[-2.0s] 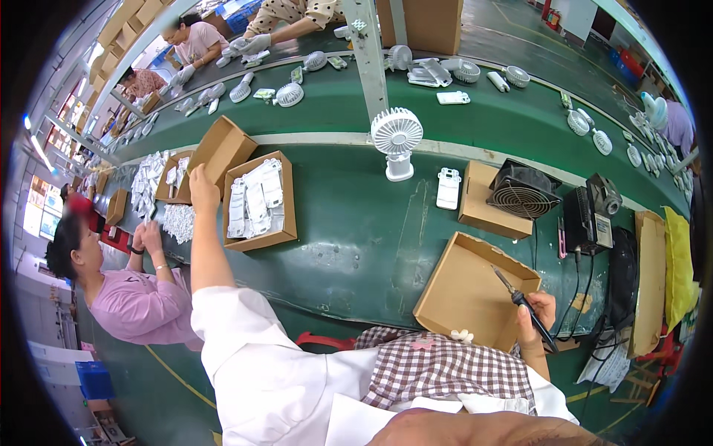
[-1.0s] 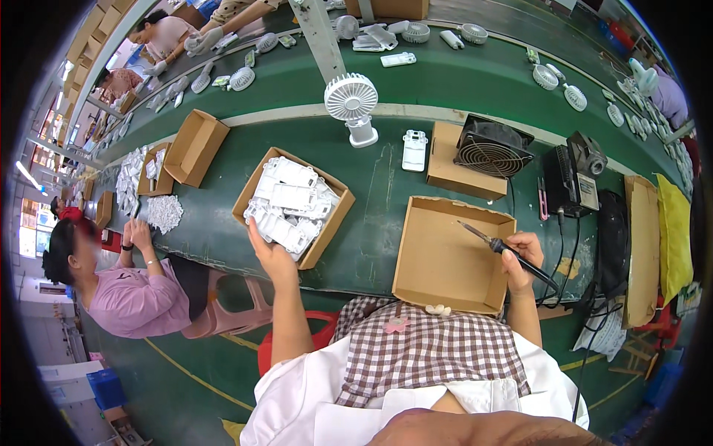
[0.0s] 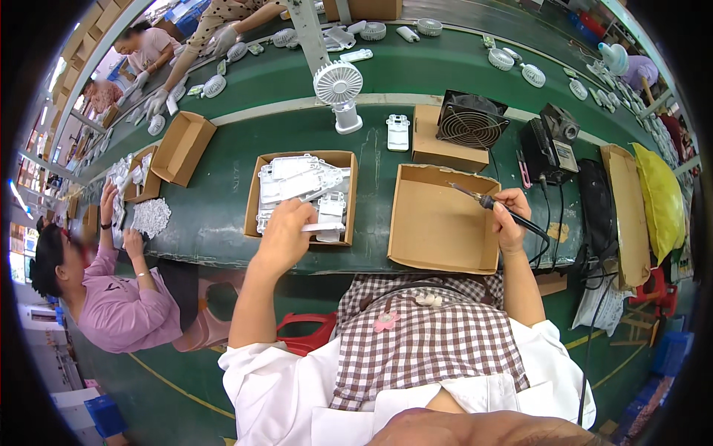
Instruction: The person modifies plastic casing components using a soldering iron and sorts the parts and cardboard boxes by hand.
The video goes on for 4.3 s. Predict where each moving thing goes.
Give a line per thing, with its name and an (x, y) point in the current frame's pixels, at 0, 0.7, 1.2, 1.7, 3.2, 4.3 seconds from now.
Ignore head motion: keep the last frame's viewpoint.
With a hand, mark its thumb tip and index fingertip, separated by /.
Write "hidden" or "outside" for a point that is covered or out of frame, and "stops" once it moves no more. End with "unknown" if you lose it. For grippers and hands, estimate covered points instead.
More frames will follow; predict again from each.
black soldering iron: (494, 205) (490, 204) (487, 207) (481, 218) (501, 211) (503, 217)
shallow cardboard tray: (444, 220) (444, 220) (444, 220) (444, 220) (455, 233) (457, 235)
stack of white plastic casings: (314, 225) (299, 177) (321, 181) (286, 178) (278, 166) (432, 188)
left hand: (310, 230)/(309, 218) (307, 194)/(303, 176) (314, 205)/(313, 175) (274, 190)/(275, 163) (276, 185)/(266, 165) (448, 197)/(433, 180)
right hand: (498, 204)/(500, 198) (495, 205)/(496, 200) (488, 209)/(491, 204) (480, 222)/(484, 214) (507, 213)/(506, 202) (507, 216)/(512, 216)

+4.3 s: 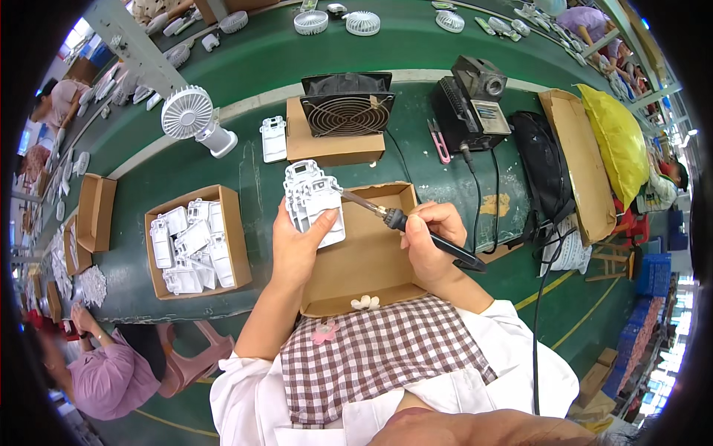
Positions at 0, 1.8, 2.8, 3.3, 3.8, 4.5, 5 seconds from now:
black soldering iron: (405, 224) (394, 224) (404, 229) (393, 227) (390, 228) stops
right hand: (409, 222)/(418, 219) (393, 220)/(403, 223) (412, 225)/(417, 226) (396, 223)/(404, 226) stops

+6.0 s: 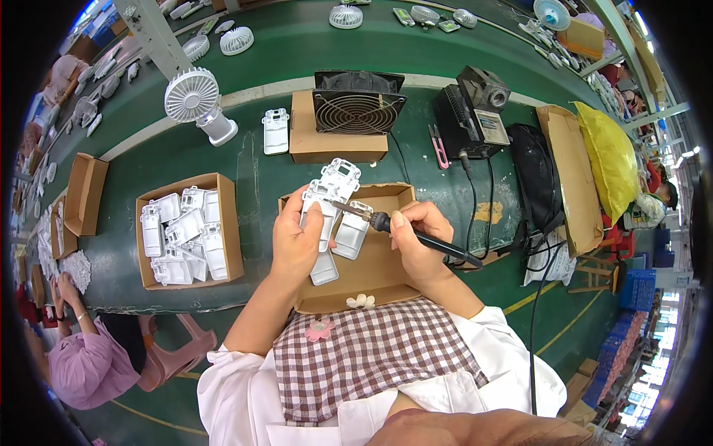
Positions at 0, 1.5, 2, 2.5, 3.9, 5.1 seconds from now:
left hand: (317, 204)/(323, 187) (323, 204)/(331, 194) (321, 205)/(328, 193) (322, 206)/(329, 193) (322, 204)/(331, 199) (328, 208)/(337, 201)

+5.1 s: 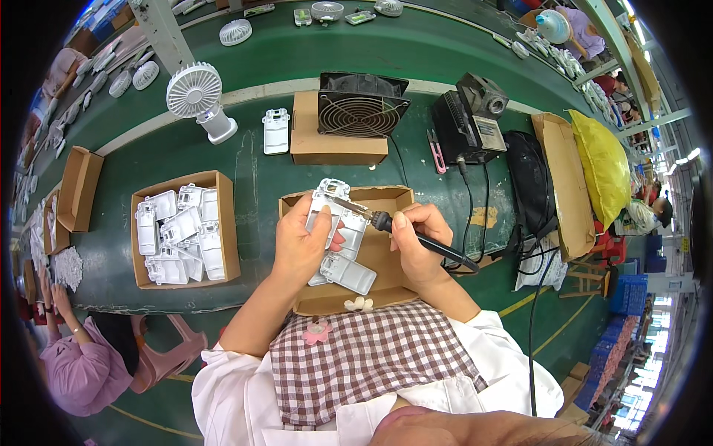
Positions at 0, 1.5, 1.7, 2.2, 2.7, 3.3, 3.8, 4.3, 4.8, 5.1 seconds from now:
stack of white plastic casings: hidden hidden hidden (158, 253) (160, 245) (161, 198) (164, 195) (153, 201) (178, 232) (184, 228)
left hand: (328, 209)/(337, 202) (203, 297)/(200, 284) (169, 289)/(168, 282) (166, 252)/(158, 256) (172, 253)/(150, 241) (158, 212)/(151, 197) (167, 210)/(155, 185) (150, 219)/(144, 200) (188, 230)/(182, 226) (199, 231)/(164, 216)
right hand: (395, 219)/(402, 224) (410, 211)/(414, 219) stops

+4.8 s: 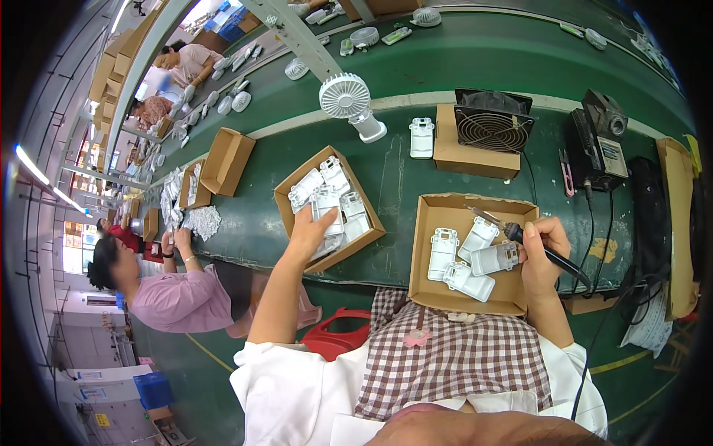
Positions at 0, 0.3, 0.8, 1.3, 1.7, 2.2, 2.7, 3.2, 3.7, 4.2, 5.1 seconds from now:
black soldering iron: (519, 235) (520, 235) (521, 234) (524, 235) (528, 236) (528, 252) (519, 241) (517, 239) (520, 240) stops
stack of white plastic casings: (324, 211) (331, 209) (322, 178) (334, 176) (314, 187) (448, 199) (448, 195) (447, 194) (448, 196) (449, 195) (442, 192)
left hand: (334, 211)/(329, 207) (344, 214)/(314, 195) (328, 177)/(332, 173) (342, 173)/(326, 168) (317, 196)/(321, 167) (468, 218)/(448, 184) (468, 212)/(444, 180) (467, 212)/(444, 181) (468, 214)/(444, 183) (468, 217)/(445, 187) (454, 211)/(441, 184)
right hand: (529, 227)/(531, 236) (530, 228)/(532, 236) (530, 225)/(532, 234) (532, 225)/(535, 234) (538, 226)/(539, 235) (537, 248)/(538, 249) (525, 237)/(527, 243) (523, 234)/(525, 241) (527, 234)/(529, 241) (524, 235)/(526, 241) (529, 242)/(532, 244)

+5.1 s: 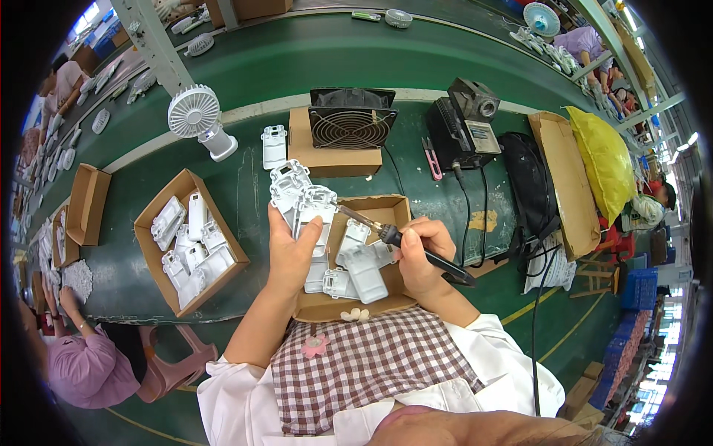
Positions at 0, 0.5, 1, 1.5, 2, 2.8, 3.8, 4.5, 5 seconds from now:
stack of white plastic casings: (302, 202) (304, 202) (304, 202) (306, 202) (307, 202) (303, 201) (307, 204) (316, 201) (317, 204)
right hand: (407, 235)/(410, 236) (389, 234)/(395, 236) unknown

